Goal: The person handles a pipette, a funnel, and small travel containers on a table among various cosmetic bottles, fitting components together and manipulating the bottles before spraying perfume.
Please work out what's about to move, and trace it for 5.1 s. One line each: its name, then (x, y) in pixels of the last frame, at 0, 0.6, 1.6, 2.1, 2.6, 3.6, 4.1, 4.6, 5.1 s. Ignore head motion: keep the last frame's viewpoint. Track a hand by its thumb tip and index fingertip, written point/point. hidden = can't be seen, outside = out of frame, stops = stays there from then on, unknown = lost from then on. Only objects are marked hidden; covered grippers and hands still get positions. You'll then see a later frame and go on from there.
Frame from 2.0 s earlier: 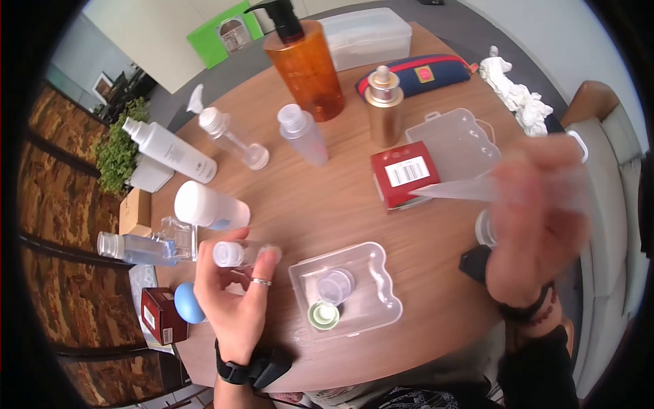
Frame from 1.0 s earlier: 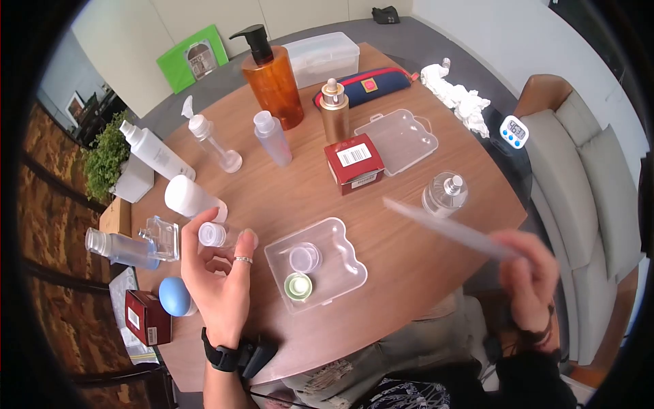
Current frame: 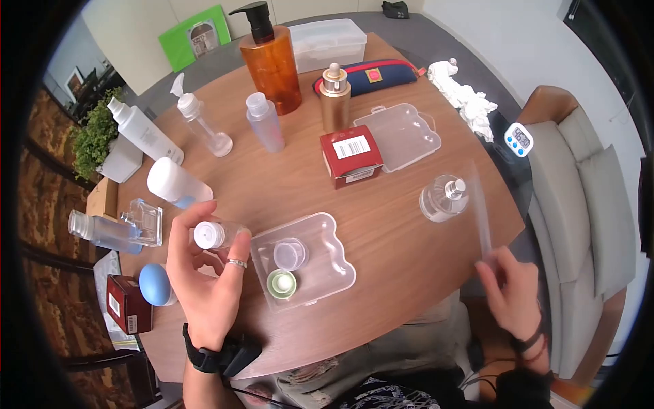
clear plastic pipette: (482, 220) (488, 221) (437, 245) (391, 244) (399, 227) (388, 239) (360, 246) (368, 218) (379, 206)
small clear bottle with pink print: (220, 236) (214, 232) (223, 216) (228, 213) (234, 210) (231, 180) (231, 180) (230, 184) (209, 209)
left hand: (240, 239)/(213, 208) (240, 234)/(213, 205) (241, 233)/(215, 207) (249, 236)/(229, 214) (251, 240)/(227, 207) (236, 234)/(223, 212) (237, 241)/(228, 194) (244, 217)/(241, 204) (219, 224)/(201, 221)
right hand: (508, 262)/(509, 261) (504, 265)/(511, 256) (507, 243)/(490, 192) (416, 195)/(420, 183) (446, 208)/(446, 202) (409, 232)/(412, 225) (366, 263)/(385, 222) (378, 200)/(384, 193) (378, 191)/(390, 182)

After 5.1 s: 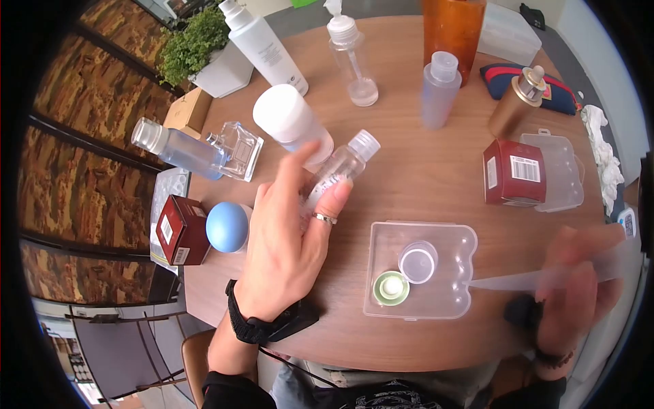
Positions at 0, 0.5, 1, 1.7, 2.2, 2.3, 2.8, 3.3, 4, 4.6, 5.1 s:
clear plastic pipette: (557, 277) (553, 293) (548, 298) (544, 305) (541, 305) (541, 306) (538, 311) (543, 306) (546, 265) (547, 279) (557, 283)
small clear bottle with pink print: (339, 172) (313, 170) (343, 164) (341, 147) (351, 127) (382, 107) (382, 107) (382, 107) (382, 107) (386, 121) (365, 126)
left hand: (344, 193)/(319, 180) (340, 192)/(316, 154) (361, 195)/(333, 180) (345, 197)/(314, 202) (365, 213)/(353, 185) (364, 213)/(352, 185) (365, 212)/(358, 187) (358, 211)/(357, 189) (369, 209)/(377, 178) (381, 143)/(372, 121) (391, 154)/(370, 126)
right hand: (578, 273)/(568, 249) (575, 293)/(566, 263) (553, 319)/(561, 277) (535, 332)/(550, 289) (522, 338)/(540, 294) (526, 331)/(544, 290) (519, 346)/(543, 300) (507, 351)/(529, 304) (531, 284)/(547, 286) (534, 294)/(551, 292) (529, 296)/(542, 289)

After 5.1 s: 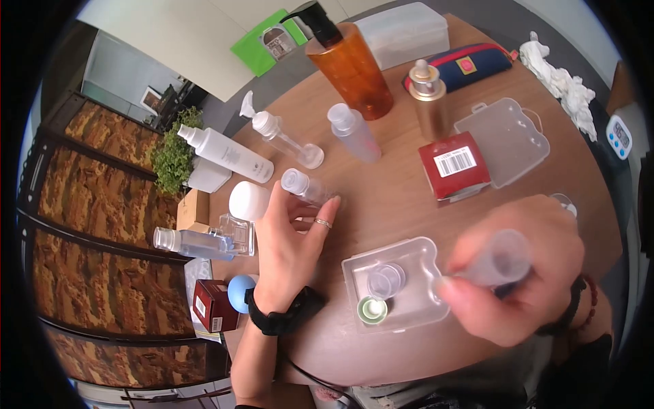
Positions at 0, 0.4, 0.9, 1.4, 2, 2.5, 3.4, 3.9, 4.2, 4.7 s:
clear plastic pipette: (490, 264) (489, 263) (453, 282) (476, 292) (470, 322) (461, 331) (449, 383) outside outside outside
dark red carton with barcode: (454, 167) (454, 167) (454, 167) (454, 167) (454, 167) (454, 167) (454, 167) (462, 174) (467, 177) (455, 176)
left hand: (333, 203)/(310, 189) (332, 208)/(311, 184) (339, 209)/(317, 189) (322, 247)/(306, 221) (437, 106)/(429, 46) (456, 117)/(419, 64) (465, 220)/(453, 127) (464, 214)/(471, 142) (460, 211)/(471, 153) (440, 216)/(450, 172)
right hand: (458, 287)/(468, 277) (458, 285)/(475, 254) (442, 246)/(464, 226) (460, 314)/(472, 284) (464, 324)/(476, 305) (475, 318)/(492, 302) (444, 379)/(463, 359) (431, 399)/(451, 389) (438, 407)/(457, 393) (440, 385)/(453, 379)

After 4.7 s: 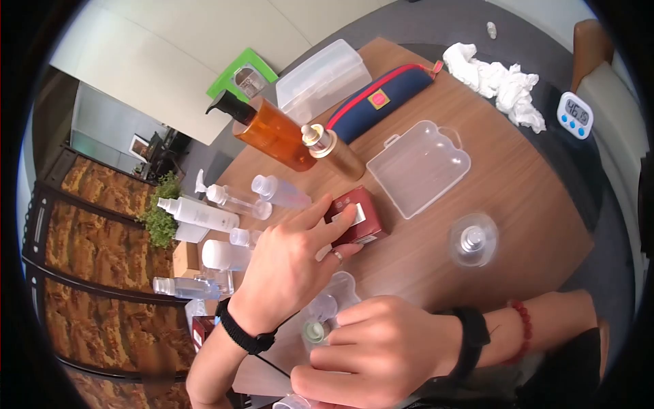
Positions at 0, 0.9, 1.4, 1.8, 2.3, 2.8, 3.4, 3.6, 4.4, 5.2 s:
clear plastic pipette: (294, 403) hidden hidden hidden hidden outside outside outside (304, 408) (347, 291)
clear plastic case lid with handle: (419, 168) (419, 168) (441, 158) (440, 158) (442, 162) (436, 171) (443, 172) (447, 167) (432, 166) (432, 166)
left hand: (346, 252)/(349, 214) (391, 227)/(390, 185) (426, 203)/(409, 138) (424, 201)/(398, 160) (423, 201)/(403, 142) (423, 153)/(401, 134) (402, 152)/(398, 149) (406, 147)/(398, 146) (345, 285)/(337, 213) (267, 315)/(259, 306)
right hand: (309, 383)/(313, 379) (309, 384)/(309, 378) (309, 405)/(314, 399) (306, 400)/(320, 395) (306, 392)/(318, 389) (314, 396)/(327, 394) (311, 394)/(321, 392) (310, 392)/(319, 392) (310, 396)/(317, 381) (345, 293)/(371, 259)

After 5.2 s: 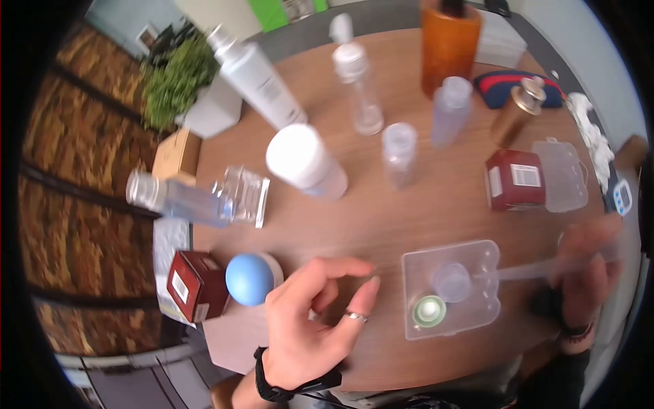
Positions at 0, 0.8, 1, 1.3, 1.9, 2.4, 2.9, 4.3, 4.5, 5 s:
clear plastic pipette: (547, 268) (579, 233) (550, 248) (534, 266) (519, 285) (519, 278) (538, 268) (535, 262) (532, 233) (514, 149)
left hand: (363, 284)/(363, 269) (371, 281)/(365, 272) (370, 276)/(363, 264) (374, 298)/(359, 279) (363, 287)/(353, 305) outside/(434, 408) (372, 314)/(369, 359) (334, 290)/(360, 302) (333, 291)/(360, 302) (330, 303)/(369, 300)
right hand: (597, 267)/(585, 240) (552, 174)/(514, 137) (561, 268)/(538, 202) (123, 90)/(239, 28) (572, 334)/(574, 268) (604, 289)/(577, 248) (627, 262)/(601, 237) (573, 269)/(567, 252) (574, 283)/(577, 233) (575, 272)/(585, 195)

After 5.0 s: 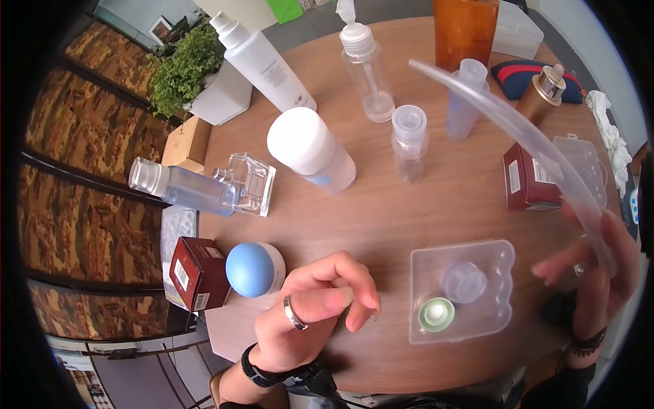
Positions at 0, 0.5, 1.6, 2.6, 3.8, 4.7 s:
clear plastic pipette: (536, 141) (514, 169) (518, 139) (537, 147) (550, 149) (495, 178)
left hand: (328, 302)/(371, 300) (324, 305)/(369, 303) (326, 295)/(359, 302) (321, 300)/(365, 300) (323, 300)/(363, 300) (312, 301)/(360, 303)
right hand: (595, 282)/(608, 197) (566, 307)/(564, 208) (537, 309)/(559, 240) (558, 273)/(577, 191) (557, 261)/(578, 177) (529, 294)/(546, 259)

